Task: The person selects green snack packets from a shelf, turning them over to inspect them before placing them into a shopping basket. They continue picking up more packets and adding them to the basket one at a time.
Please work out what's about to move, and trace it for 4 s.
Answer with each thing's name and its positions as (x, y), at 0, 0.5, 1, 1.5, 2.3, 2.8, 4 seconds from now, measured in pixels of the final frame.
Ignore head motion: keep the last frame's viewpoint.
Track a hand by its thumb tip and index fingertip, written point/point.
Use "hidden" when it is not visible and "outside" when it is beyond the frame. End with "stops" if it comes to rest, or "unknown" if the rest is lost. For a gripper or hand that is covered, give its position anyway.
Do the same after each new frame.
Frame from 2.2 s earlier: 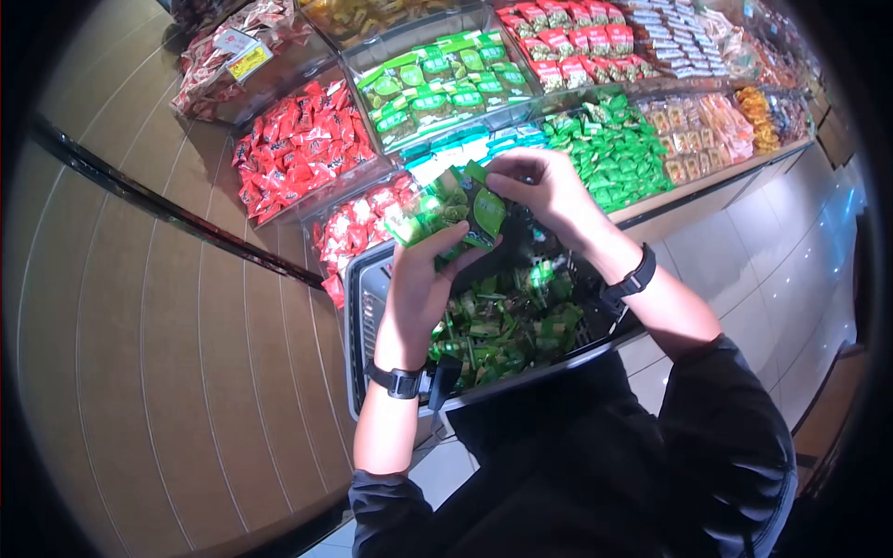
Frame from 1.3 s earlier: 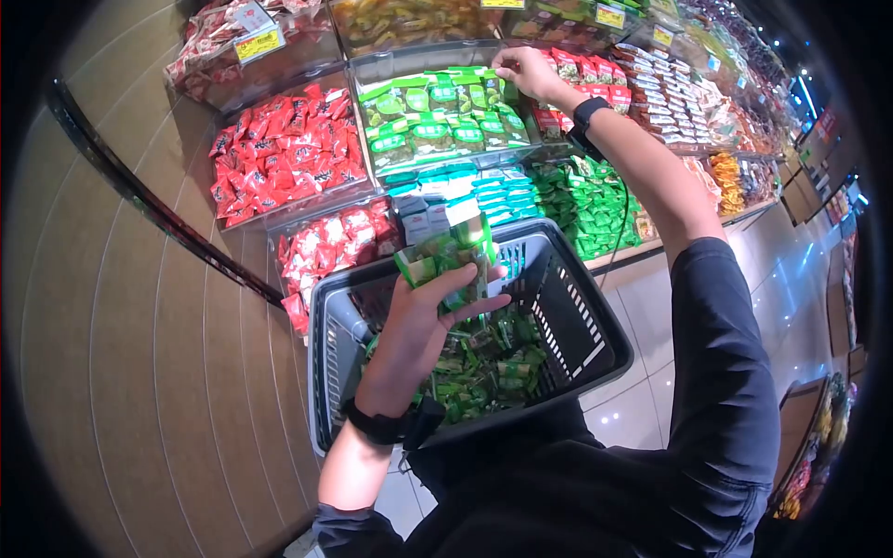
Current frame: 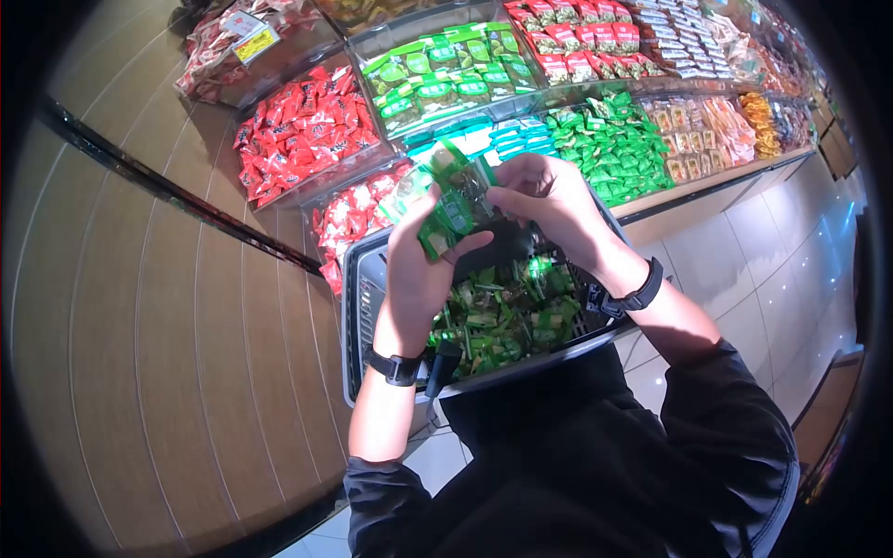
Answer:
green snack packet: (460, 188) (454, 196) (451, 197) (445, 207) (437, 207) (465, 189) (484, 37)
green snack packet: (421, 206) (391, 198) hidden hidden hidden (424, 210) (432, 197)
left hand: (431, 194)/(452, 175) (425, 193)/(422, 176) (409, 179)/(450, 163) (391, 184)/(436, 163) (362, 193)/(427, 163) (465, 204)/(453, 187) (430, 193)/(443, 178)
right hand: (492, 198)/(497, 187) (473, 226)/(475, 221) (482, 242)/(472, 229) (480, 254)/(478, 251) (480, 242)/(482, 236) (485, 186)/(493, 163) (483, 38)/(474, 25)

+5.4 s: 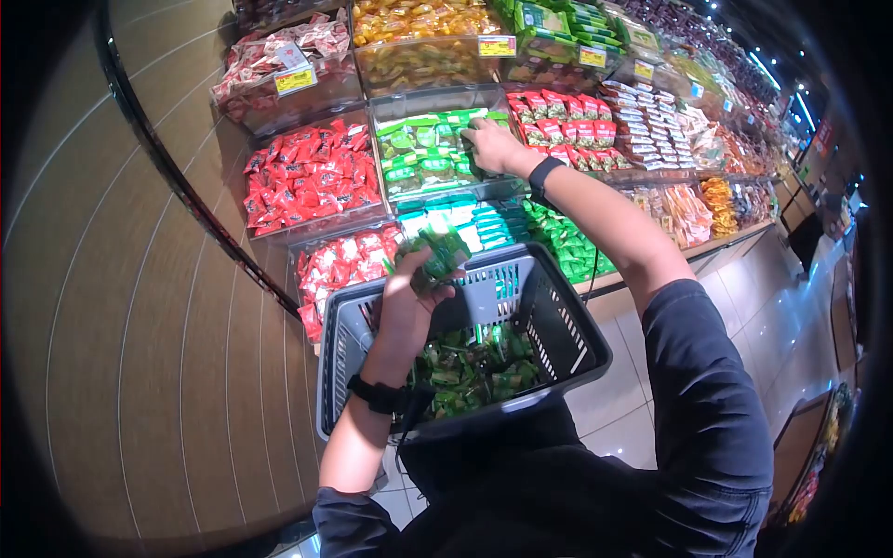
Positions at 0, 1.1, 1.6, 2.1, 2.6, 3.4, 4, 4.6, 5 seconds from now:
green snack packet: (435, 257) (483, 255) (490, 257) (533, 265) (553, 280) (507, 256) (493, 239) (437, 124) (438, 128)
left hand: (422, 250)/(438, 243) (480, 272)/(482, 269) (467, 269)/(473, 262) (493, 293)/(516, 273) (510, 316)/(543, 297) (480, 278)/(480, 255) (482, 272)/(477, 256) (473, 280)/(467, 256) (474, 278)/(465, 254)
right hand: (476, 153)/(464, 133) (520, 264)/(514, 270) (520, 264)/(509, 267) (563, 246)/(528, 223) (576, 261)/(526, 243) (569, 258)/(520, 239) (512, 243)/(510, 235) (444, 115)/(446, 108) (445, 125)/(444, 112)

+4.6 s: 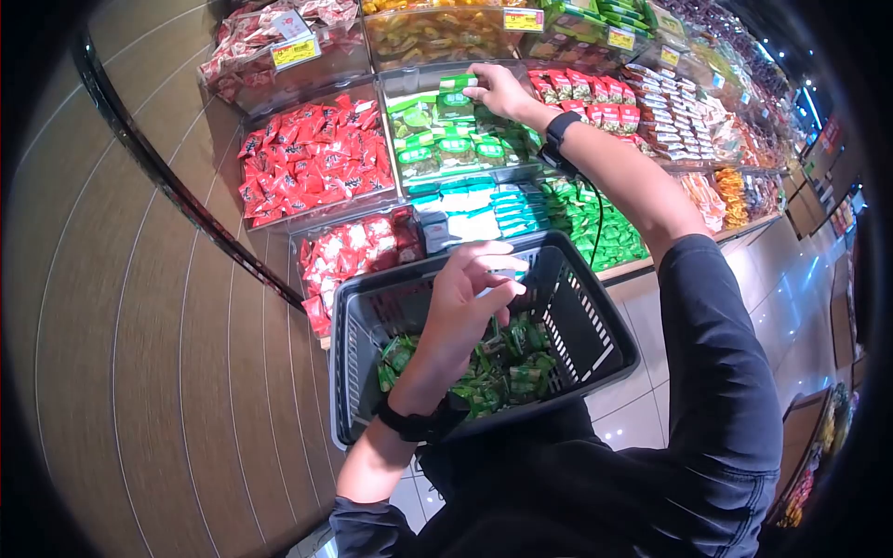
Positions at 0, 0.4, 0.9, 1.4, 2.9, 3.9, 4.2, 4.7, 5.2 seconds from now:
left hand: (512, 285)/(504, 257) (514, 284)/(502, 255) (504, 279)/(499, 247) (461, 168)/(459, 134) (449, 161)/(440, 107) (452, 161)/(440, 108) (476, 123)/(447, 84) (345, 246)/(320, 224) (305, 248)/(304, 234)
right hand: (463, 91)/(465, 84) (464, 102)/(462, 88) (464, 101)/(458, 75) (470, 100)/(459, 78) (455, 146)/(443, 101) (482, 137)/(496, 97) (516, 98)/(520, 82) (501, 377)/(485, 338) (407, 372)/(405, 332)

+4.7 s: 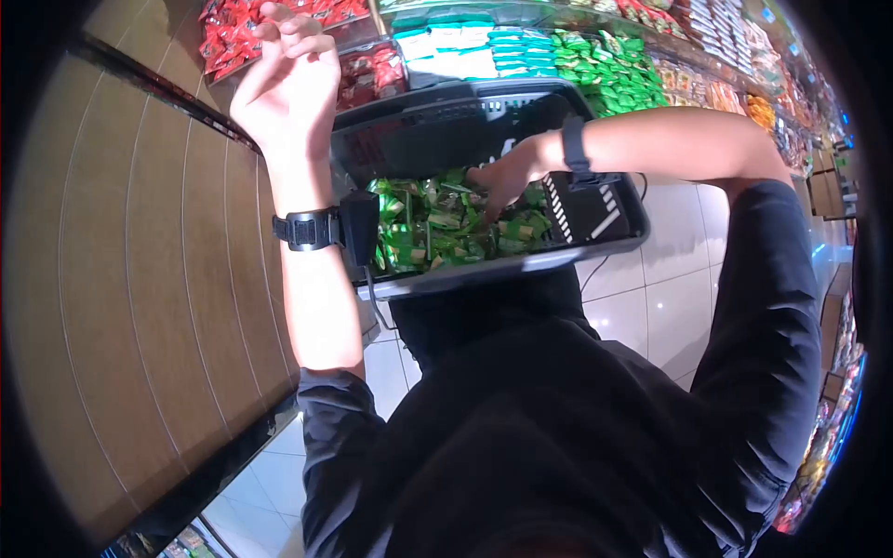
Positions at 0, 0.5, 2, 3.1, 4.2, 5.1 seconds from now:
green snack packet: hidden (378, 199) (481, 58) (488, 60) (504, 60) (487, 29)
green snack packet: hidden hidden (444, 65) (425, 78) (447, 87) (430, 76)
green snack packet: hidden hidden (433, 64) (420, 74) (437, 85) (424, 71)
left hand: (281, 51)/(255, 35) (243, 69)/(244, 55) (378, 37)/(479, 35) (413, 44)/(422, 36) (466, 63)/(483, 64) (448, 66)/(458, 57)
right hand: (485, 228)/(472, 183) (383, 219)/(385, 176) (466, 60)/(441, 43) (498, 46)/(485, 38) (532, 27)/(521, 32) (499, 39)/(493, 43)

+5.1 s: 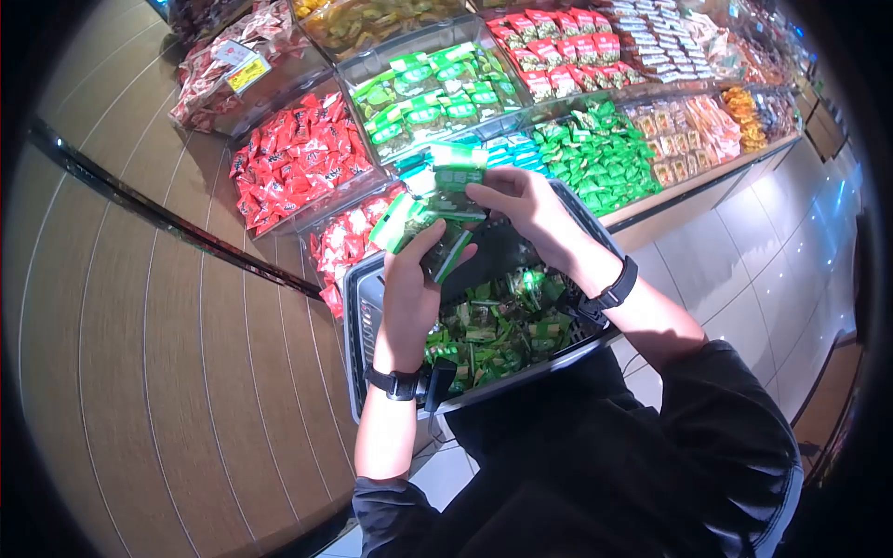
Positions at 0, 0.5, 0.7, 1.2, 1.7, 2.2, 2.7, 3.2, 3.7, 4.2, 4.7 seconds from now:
green snack packet: (458, 181) (376, 25) (361, 58) (365, 80) (372, 87) stops
green snack packet: (426, 234) (431, 235) (420, 235) (420, 236) (395, 232) (415, 236) (434, 223) (472, 227) (392, 41) (409, 58) hidden
left hand: (436, 224)/(444, 210) (430, 226)/(428, 194) (423, 227)/(434, 202) (421, 229)/(436, 206) (376, 227)/(390, 198) (409, 221)/(409, 202) (384, 216)/(419, 202) (449, 239)/(436, 209) (421, 225)/(427, 203) (421, 225)/(432, 204) unknown
right hand: (467, 192)/(466, 192) (394, 18)/(384, 6) (382, 45)/(371, 42) (369, 67)/(366, 68) (338, 68)/(340, 69) (446, 242)/(450, 232) (485, 213)/(482, 205) (469, 226)/(453, 206) (400, 27)/(400, 20) (413, 47)/(413, 46) (377, 46)/(410, 52)

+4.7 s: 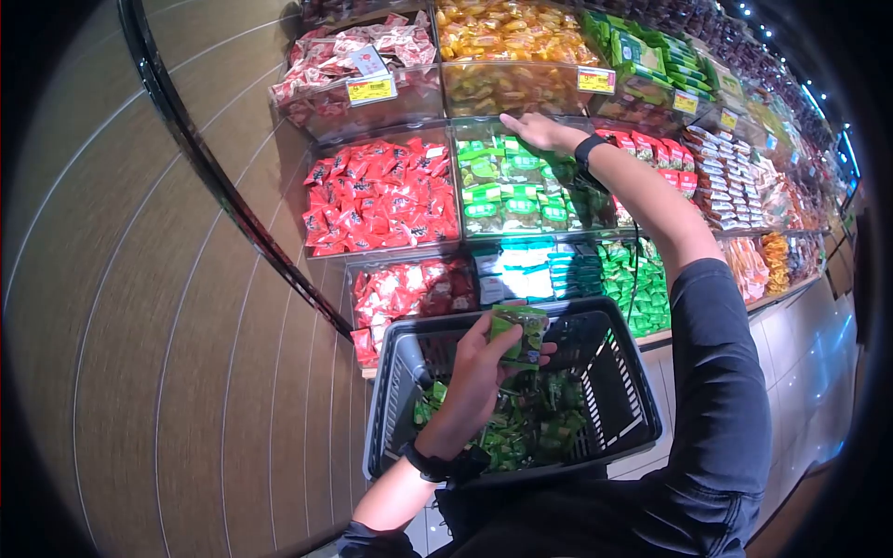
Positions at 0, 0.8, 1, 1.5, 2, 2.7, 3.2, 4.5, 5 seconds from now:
green snack packet: (522, 335) (528, 334) (544, 343) (560, 347) (571, 213) (567, 142) (560, 146) hidden hidden
right hand: (499, 119)/(520, 134) (549, 331)/(546, 322) (574, 325)/(572, 328) (568, 389)/(559, 386) (580, 220)/(579, 206) (566, 135)/(556, 131) (559, 136)/(557, 134) (544, 407)/(544, 392) (523, 400)/(505, 396)

